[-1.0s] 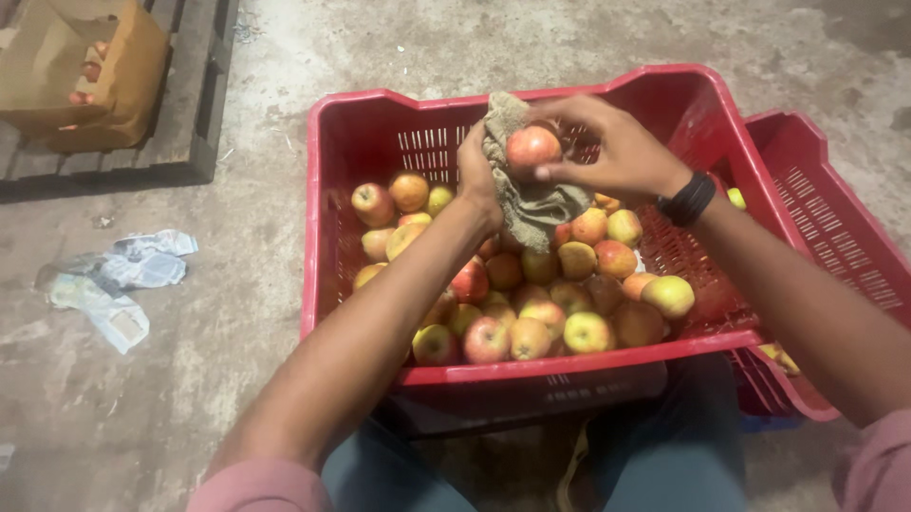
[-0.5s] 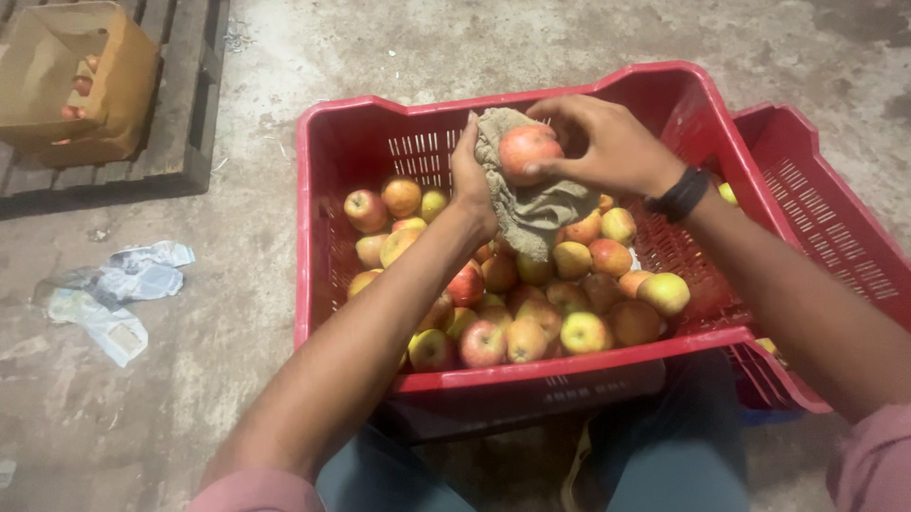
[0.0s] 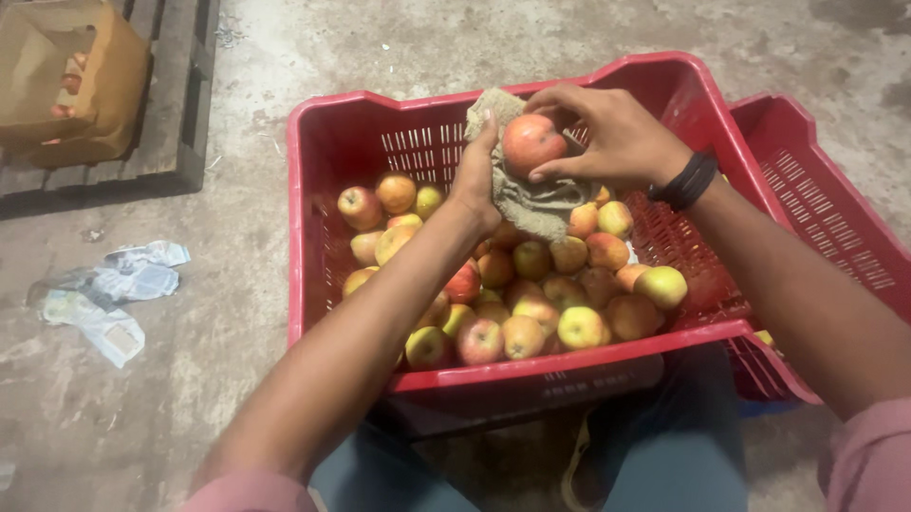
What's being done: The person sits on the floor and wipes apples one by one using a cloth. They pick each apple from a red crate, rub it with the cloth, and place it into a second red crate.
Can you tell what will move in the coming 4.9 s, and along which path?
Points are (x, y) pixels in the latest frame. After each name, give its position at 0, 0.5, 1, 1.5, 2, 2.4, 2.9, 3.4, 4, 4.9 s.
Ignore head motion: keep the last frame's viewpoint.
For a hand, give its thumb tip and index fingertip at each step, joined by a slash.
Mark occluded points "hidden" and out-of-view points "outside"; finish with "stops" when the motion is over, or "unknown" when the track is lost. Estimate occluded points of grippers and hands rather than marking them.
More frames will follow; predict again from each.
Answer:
red-yellow apple: (532, 145) (532, 150) (535, 149) (532, 150) (550, 130) (553, 137) (546, 169) (540, 154) (549, 142) (546, 148)
beige wiping cloth: (524, 178) (517, 165) (521, 158) (521, 163) (529, 164) (533, 167) (536, 162) (528, 159) (533, 162) (533, 167)
left hand: (490, 110)/(546, 123) (470, 110)/(519, 107) (470, 106)/(523, 102) (470, 106)/(522, 105) (477, 111)/(529, 111) (486, 113)/(536, 115) (488, 117)/(536, 126) (476, 108)/(527, 105) (483, 106)/(534, 103) (488, 112)/(539, 112)
right hand: (537, 173)/(533, 102) (539, 182)/(516, 114) (536, 176)/(514, 108) (539, 162)/(519, 105) (546, 171)/(529, 96) (548, 175)/(525, 101) (550, 183)/(533, 136) (547, 167)/(522, 115) (549, 177)/(536, 101) (544, 172)/(528, 111)

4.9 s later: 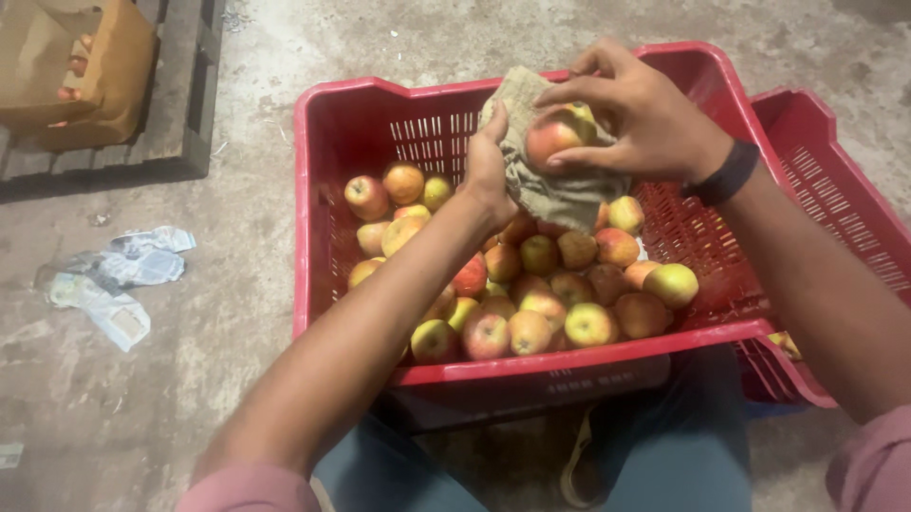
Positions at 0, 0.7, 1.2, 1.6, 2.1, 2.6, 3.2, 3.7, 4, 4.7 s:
red-yellow apple: (559, 139) (555, 123) (564, 101) (551, 116) (548, 121) (542, 148) (544, 142) (547, 130) (875, 24) hidden
beige wiping cloth: (544, 159) (537, 150) (541, 148) (532, 156) (534, 157) (540, 165) (538, 163) (538, 160) (545, 146) (532, 135)
left hand: (499, 101)/(551, 102) (490, 94)/(546, 94) (490, 93)/(547, 103) (486, 95)/(542, 93) (483, 93)/(541, 98) (485, 99)/(539, 102) (489, 92)/(548, 95) (490, 84)/(551, 85) (484, 82)/(540, 82) (468, 81)/(523, 81)
right hand: (556, 164)/(542, 100) (546, 168)/(543, 88) (546, 150)/(551, 72) (547, 162)/(536, 85) (544, 146)/(543, 88) (542, 175)/(538, 108) (541, 170)/(530, 103) (555, 165)/(538, 93) (836, 26)/(846, 14) (824, 135)/(810, 133)

